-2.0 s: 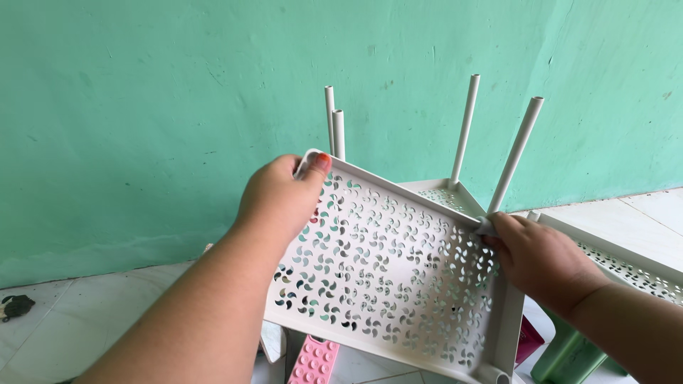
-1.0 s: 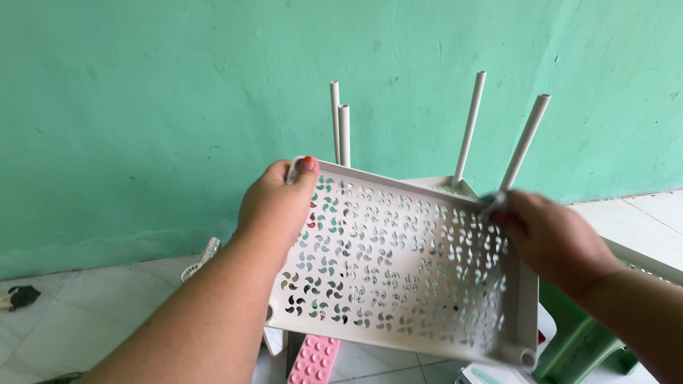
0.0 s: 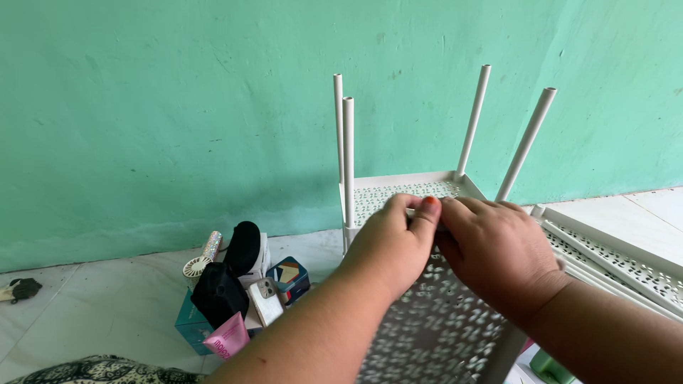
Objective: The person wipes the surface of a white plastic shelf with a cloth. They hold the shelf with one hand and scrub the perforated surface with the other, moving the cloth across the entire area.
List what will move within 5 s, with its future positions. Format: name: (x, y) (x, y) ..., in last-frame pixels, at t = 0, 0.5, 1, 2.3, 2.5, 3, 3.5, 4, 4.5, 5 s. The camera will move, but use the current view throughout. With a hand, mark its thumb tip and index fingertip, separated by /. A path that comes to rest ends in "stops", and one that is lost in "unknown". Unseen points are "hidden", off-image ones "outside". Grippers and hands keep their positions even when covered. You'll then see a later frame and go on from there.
white perforated plastic shelf tray: (440, 315) (427, 303) (447, 320) (480, 297) (458, 297) (421, 266) (448, 289) (422, 259) (407, 268) (450, 293)
small white cloth: (447, 202) (451, 216) hidden (482, 190) (436, 202) (476, 215) (442, 206) (495, 209) (486, 225) (448, 211)
left hand: (431, 196)/(415, 204) (380, 178)/(377, 203) (436, 200)/(415, 221) (384, 186)/(360, 179) (425, 195)/(399, 213) (352, 155)/(340, 180) (394, 163)/(378, 185) (336, 148)/(331, 180) (344, 149)/(336, 178) (416, 170)/(392, 185)
right hand: (436, 225)/(444, 216) (466, 225)/(462, 215) (441, 234)/(441, 225) (468, 202)/(484, 209) (440, 218)/(449, 214) (482, 227)/(487, 221) (450, 217)/(457, 208) (487, 219)/(499, 213) (478, 238)/(490, 237) (441, 229)/(453, 217)

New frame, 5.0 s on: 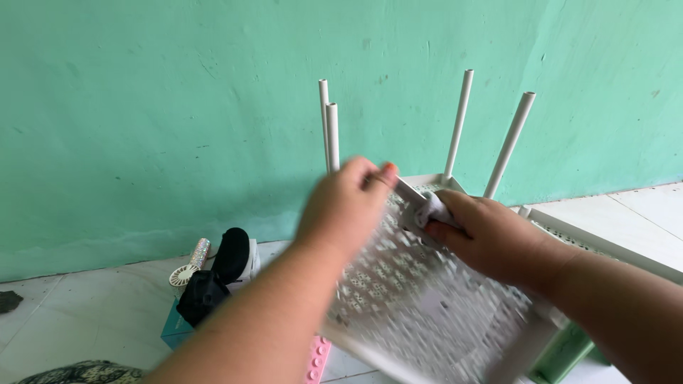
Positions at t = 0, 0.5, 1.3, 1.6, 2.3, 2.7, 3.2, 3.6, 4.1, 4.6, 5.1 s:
white perforated plastic shelf tray: (432, 293) (449, 228) (451, 235) (471, 228) (445, 204) (430, 198) (431, 191) (415, 178) (405, 164) (425, 175) (451, 206)
small white cloth: (430, 210) (434, 210) (417, 195) (411, 181) (463, 162) (453, 174) (439, 186) (452, 185) (463, 174) (452, 165) (438, 158)
left hand: (395, 170)/(373, 187) (337, 178)/(370, 217) (389, 242)/(391, 192) (405, 218)/(403, 194) (355, 156)/(376, 167) (344, 148)/(375, 161) (330, 152)/(364, 159) (313, 136)/(345, 149) (290, 131)/(332, 143) (328, 141)/(346, 149) (375, 165)/(385, 173)
right hand: (424, 229)/(436, 216) (450, 226)/(444, 188) (436, 218)/(411, 170) (432, 208)/(415, 158) (448, 179)/(442, 141) (447, 196)/(436, 154) (430, 201)/(422, 156) (452, 204)/(441, 160) (463, 200)/(454, 165) (458, 189)/(454, 149) (459, 190)/(449, 154)

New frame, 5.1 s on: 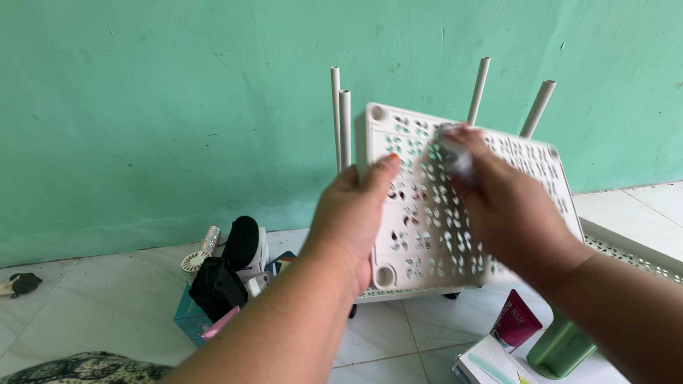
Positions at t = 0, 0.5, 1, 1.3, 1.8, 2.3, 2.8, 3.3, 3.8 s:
white perforated plastic shelf tray: (467, 201) (461, 208) (482, 211) (479, 215) (478, 224) (485, 215) (447, 178) (416, 159) (433, 172)
small white cloth: (454, 153) (446, 162) (410, 164) (424, 168) (449, 150) (425, 153) (381, 203) (428, 187) (517, 154)
left hand: (392, 157)/(401, 166) (396, 164)/(404, 173) (384, 157)/(399, 175) (388, 151)/(408, 170) (393, 154)/(411, 186) (364, 129)/(398, 168) (359, 123)/(382, 152) (319, 121)/(339, 128) (345, 130)/(360, 140)
right hand: (474, 185)/(465, 149) (462, 190)/(460, 146) (439, 211)/(416, 150) (446, 199)/(428, 142) (448, 172)/(442, 126) (435, 187)/(429, 126) (415, 233)/(382, 180) (448, 218)/(428, 183) (528, 175)/(512, 136)

